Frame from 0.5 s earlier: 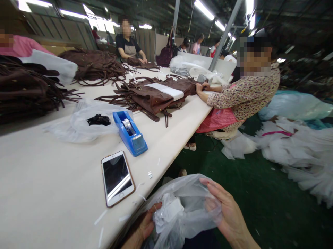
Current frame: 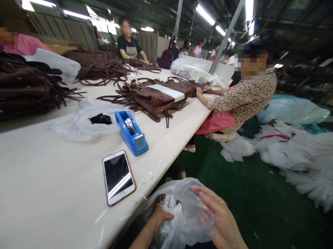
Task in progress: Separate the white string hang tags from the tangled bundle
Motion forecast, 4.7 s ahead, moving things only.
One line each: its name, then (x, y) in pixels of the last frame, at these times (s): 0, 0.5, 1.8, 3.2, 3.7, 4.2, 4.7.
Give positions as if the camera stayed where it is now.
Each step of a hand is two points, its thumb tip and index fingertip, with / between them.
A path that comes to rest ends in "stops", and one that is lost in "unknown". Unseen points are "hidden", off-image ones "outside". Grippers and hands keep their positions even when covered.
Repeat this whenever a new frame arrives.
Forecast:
tangled bundle of white hang tags: (171, 210) hidden outside outside outside outside hidden
white hang tag: hidden hidden (5, 223) outside (1, 196) (19, 203) (19, 203)
right hand: (200, 193)/(195, 188) (198, 184)/(196, 181) outside/(30, 212) outside outside outside outside

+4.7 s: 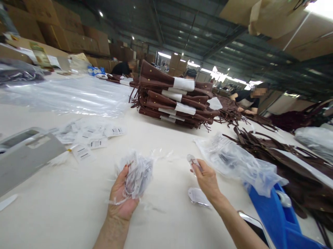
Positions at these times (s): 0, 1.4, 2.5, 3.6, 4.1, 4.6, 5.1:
tangled bundle of white hang tags: (136, 176) (159, 185) (171, 207) hidden (180, 216) (177, 216) (176, 212)
white hang tag: (194, 163) (200, 191) (200, 191) hidden hidden hidden hidden
white hang tag: hidden (129, 184) (129, 184) (140, 160) hidden hidden hidden
white hang tag: hidden hidden (206, 161) (199, 187) hidden hidden hidden
white hang tag: hidden hidden (172, 185) hidden (181, 191) (190, 179) (210, 186)
left hand: (131, 169)/(134, 163) (163, 177)/(158, 171) (179, 194)/(178, 188) unknown
right hand: (195, 164)/(191, 163) (212, 177)/(209, 178) (205, 158)/(204, 159) (146, 164)/(146, 166) (195, 178)/(193, 173) (197, 167)/(198, 169) (215, 169)/(214, 175)

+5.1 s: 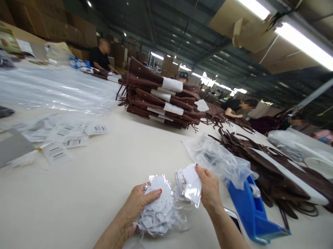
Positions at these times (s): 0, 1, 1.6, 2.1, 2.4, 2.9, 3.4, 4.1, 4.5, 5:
tangled bundle of white hang tags: (157, 209) (154, 202) (154, 202) (158, 207) (157, 206) (159, 203) (159, 201) (157, 193) (153, 185) (137, 175)
white hang tag: hidden hidden hidden (159, 187) (163, 187) (188, 172) (186, 180) hidden hidden hidden
white hang tag: hidden hidden hidden hidden hidden hidden hidden (183, 186) (201, 190) (193, 207)
left hand: (164, 189)/(161, 188) (158, 184)/(157, 185) (158, 183)/(157, 185) (163, 192)/(162, 185) (162, 190)/(162, 189) (159, 186)/(161, 185) (159, 186)/(159, 187) (154, 182)/(155, 180) (151, 178)/(150, 172) (132, 172)/(132, 162)
right hand: (197, 166)/(196, 172) (197, 164)/(195, 174) (192, 175)/(196, 180) (179, 179)/(179, 175) (163, 177)/(165, 182) (193, 164)/(192, 170) (202, 168)/(202, 173) (188, 179)/(185, 180) (209, 180)/(208, 177) (197, 194)/(194, 192)

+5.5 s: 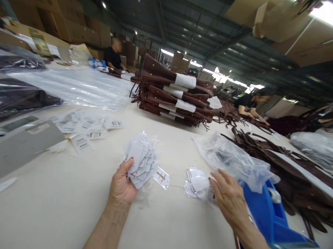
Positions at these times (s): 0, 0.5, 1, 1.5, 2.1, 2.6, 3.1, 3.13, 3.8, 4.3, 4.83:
tangled bundle of white hang tags: (140, 161) (148, 165) (170, 188) (161, 178) (169, 196) (169, 196) (170, 197) (170, 196) (169, 201) (171, 202) (169, 201)
white hang tag: (162, 178) (177, 169) hidden hidden hidden hidden hidden hidden hidden hidden hidden
white hang tag: hidden hidden (176, 167) (206, 159) hidden hidden hidden hidden hidden hidden hidden
white hang tag: hidden hidden hidden hidden (175, 180) (174, 179) (200, 172) (202, 172) (207, 179) hidden hidden
white hang tag: hidden hidden hidden hidden hidden hidden hidden hidden (172, 181) (195, 179) hidden
left hand: (138, 160)/(136, 149) (143, 161)/(144, 150) (168, 178)/(171, 169) (160, 170)/(161, 162) (169, 177)/(168, 178) (176, 194)/(173, 179) (174, 191)/(170, 179) (174, 191)/(170, 178) (178, 190)/(175, 181) (178, 196)/(173, 171) (176, 190)/(171, 169)
right hand: (210, 181)/(208, 176) (173, 179)/(169, 172) (189, 161)/(188, 161) (215, 164)/(212, 166) (175, 183)/(178, 175) (175, 182)/(179, 180) (204, 168)/(204, 170) (206, 168)/(206, 170) (177, 187)/(181, 189) (197, 175)/(197, 182) (177, 193)/(179, 189)

